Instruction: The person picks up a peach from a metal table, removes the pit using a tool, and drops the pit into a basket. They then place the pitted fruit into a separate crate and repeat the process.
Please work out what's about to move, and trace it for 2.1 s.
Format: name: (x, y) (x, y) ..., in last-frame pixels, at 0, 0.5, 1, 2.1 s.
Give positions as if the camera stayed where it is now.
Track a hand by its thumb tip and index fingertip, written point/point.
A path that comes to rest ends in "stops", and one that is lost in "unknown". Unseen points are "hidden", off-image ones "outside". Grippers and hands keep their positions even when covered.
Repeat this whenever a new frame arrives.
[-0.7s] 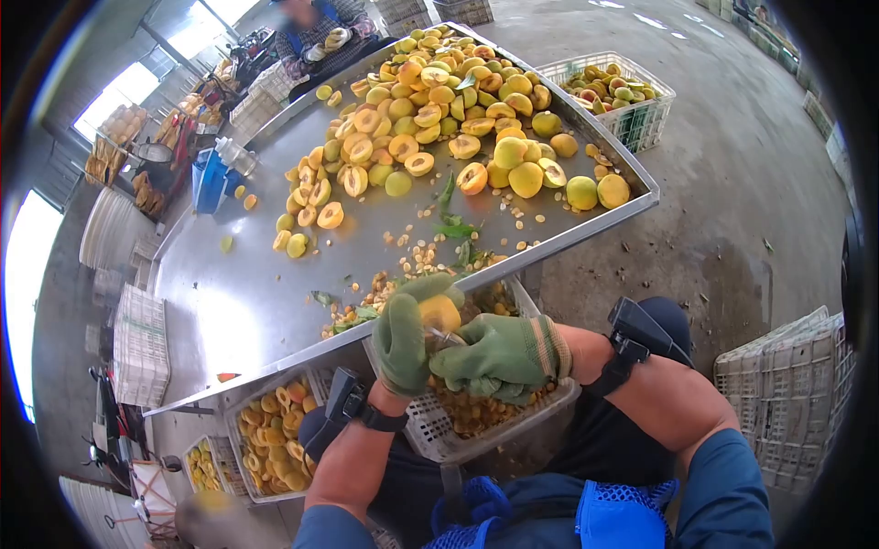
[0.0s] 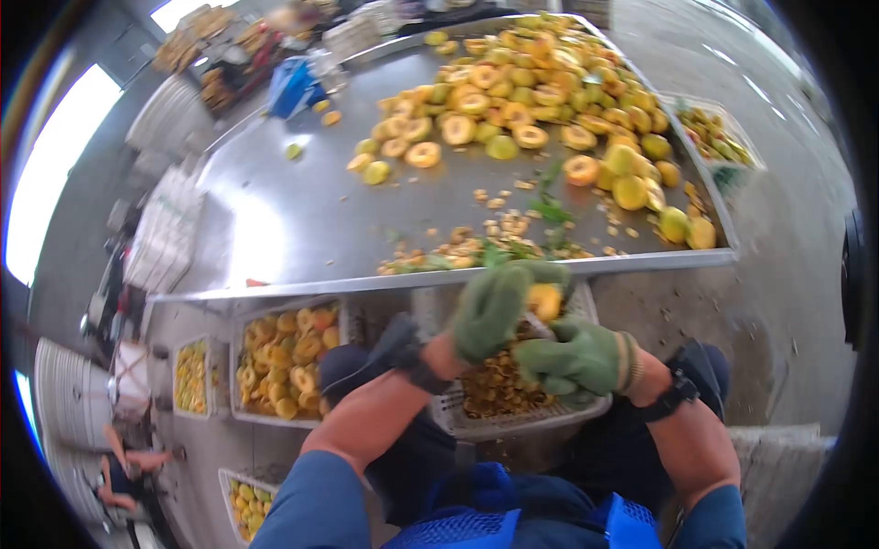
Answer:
yellow peach half: (544, 301) (515, 300) (471, 300) hidden
metal pitting tool: (540, 328) (525, 325) (547, 342) (559, 343)
left hand: (518, 276)/(551, 272) (504, 273)/(534, 266) (455, 269)/(490, 271) (284, 244)/(292, 228)
right hand: (521, 352)/(525, 370) (511, 353)/(521, 374) (543, 359)/(562, 363) (556, 361)/(567, 359)

